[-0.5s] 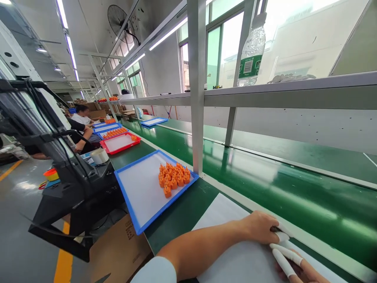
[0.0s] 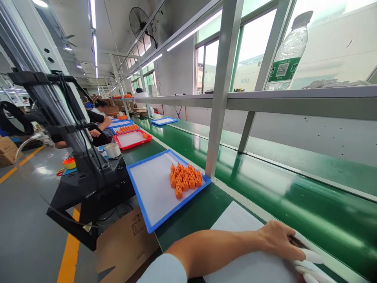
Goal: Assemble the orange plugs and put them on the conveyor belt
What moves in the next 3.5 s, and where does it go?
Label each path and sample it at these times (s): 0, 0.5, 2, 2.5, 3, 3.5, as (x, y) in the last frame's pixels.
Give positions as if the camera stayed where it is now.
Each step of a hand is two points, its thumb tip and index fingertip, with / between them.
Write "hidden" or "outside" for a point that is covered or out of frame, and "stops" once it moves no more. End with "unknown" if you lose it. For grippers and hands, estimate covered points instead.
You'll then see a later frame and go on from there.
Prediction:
left hand: (311, 263)/(310, 256) (319, 251)/(317, 248) (331, 256)/(327, 260) (330, 259)/(329, 258) (334, 263)/(334, 262) (321, 245)/(325, 251)

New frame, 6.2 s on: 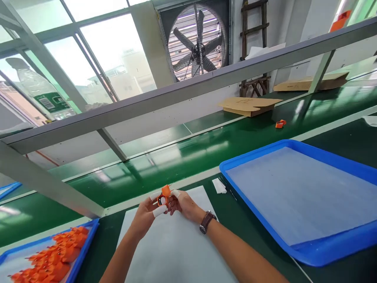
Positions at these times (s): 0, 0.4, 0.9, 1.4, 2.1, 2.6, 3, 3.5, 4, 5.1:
orange plug: (165, 196) (143, 218) (144, 217) (146, 216) (147, 218) (143, 213) (144, 213) (142, 216) (145, 215) (148, 213)
left hand: (165, 205)/(165, 193) (157, 217)/(159, 208) (157, 220)/(160, 208) (159, 222)/(159, 208) (160, 223)/(163, 212) (159, 219)/(159, 210) stops
right hand: (169, 191)/(165, 202) (160, 218)/(159, 214) (164, 216)/(160, 212) (165, 214)/(162, 210) (165, 218)/(164, 217) (165, 204)/(166, 213) (160, 222)/(159, 212) (162, 217)/(158, 213) (166, 209)/(165, 211) (167, 214)/(164, 215)

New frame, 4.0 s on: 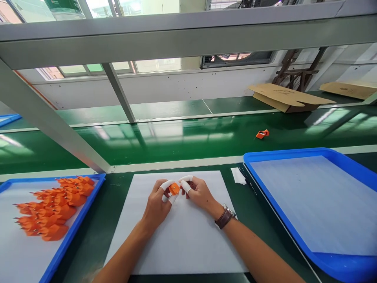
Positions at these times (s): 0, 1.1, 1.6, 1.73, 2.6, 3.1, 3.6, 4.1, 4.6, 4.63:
orange plug: (174, 189) (175, 189) (174, 188) (173, 189) (15, 253) (50, 240) hidden hidden hidden hidden
orange plug: (262, 134) (262, 134) (262, 134) (262, 134) (262, 134) (262, 134) (262, 134) (232, 132) outside hidden
left hand: (173, 193)/(175, 182) (170, 192)/(175, 182) (173, 193)/(176, 182) (175, 194)/(177, 183) (22, 254)/(4, 251) (37, 251)/(36, 232) (184, 164)/(183, 158) (207, 142)/(202, 133) (204, 180)/(202, 168) (199, 189)/(198, 175)
right hand: (182, 184)/(179, 185) (182, 188)/(178, 189) (182, 185)/(178, 184) (182, 183)/(180, 185) (181, 189)/(181, 190) (181, 189)/(181, 192) (187, 187)/(183, 189) (184, 182)/(181, 183) (186, 175)/(183, 176) (188, 173)/(183, 176)

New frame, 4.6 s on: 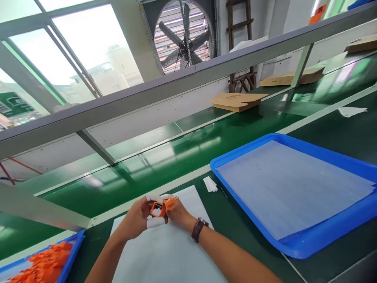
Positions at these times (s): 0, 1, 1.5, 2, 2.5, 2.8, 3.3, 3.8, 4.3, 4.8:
orange plug: (163, 207) (77, 260) (84, 254) (94, 245) (99, 243) (104, 241) (101, 234) (107, 235) stops
left hand: (163, 216)/(163, 203) (137, 237)/(140, 226) (139, 240)/(142, 226) (143, 238)/(143, 221) (146, 238)/(147, 226) (147, 238)/(149, 226) (143, 235)/(143, 224) (146, 236)/(146, 227) (145, 237)/(148, 229) (148, 235)/(146, 223)
right hand: (158, 202)/(157, 207) (142, 229)/(144, 230) (142, 237)/(143, 229) (150, 227)/(146, 221) (149, 230)/(145, 228) (151, 230)/(147, 229) (151, 216)/(152, 223) (152, 230)/(147, 227) (151, 232)/(148, 231) (150, 225)/(148, 222)

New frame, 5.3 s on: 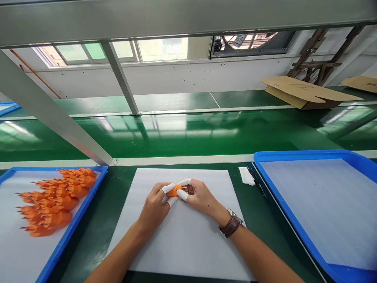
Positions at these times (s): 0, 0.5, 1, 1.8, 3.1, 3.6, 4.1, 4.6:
orange plug: (174, 191) (177, 190) (177, 192) (175, 188) outside outside outside (9, 197)
left hand: (173, 194)/(176, 185) (171, 195)/(179, 189) (170, 196)/(180, 190) (174, 194)/(174, 182) outside (8, 181)/(13, 186) unknown
right hand: (180, 193)/(176, 189) (179, 193)/(176, 190) (179, 192)/(178, 190) (181, 186)/(176, 183) (175, 211)/(172, 210) (181, 206)/(174, 207) (180, 205)/(174, 206) (175, 204)/(171, 206)

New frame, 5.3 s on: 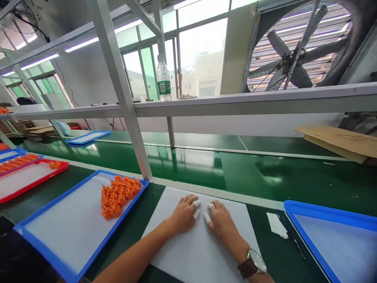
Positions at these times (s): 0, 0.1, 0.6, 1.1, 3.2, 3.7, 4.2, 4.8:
left hand: (197, 212)/(203, 204) (196, 210)/(202, 203) (194, 220)/(202, 215) (196, 225)/(200, 220) unknown
right hand: (213, 218)/(207, 209) (212, 216)/(208, 208) (216, 219)/(208, 214) (215, 221)/(205, 214) (200, 216)/(196, 210) (195, 217)/(194, 210) (203, 223)/(198, 210) (214, 217)/(209, 214)

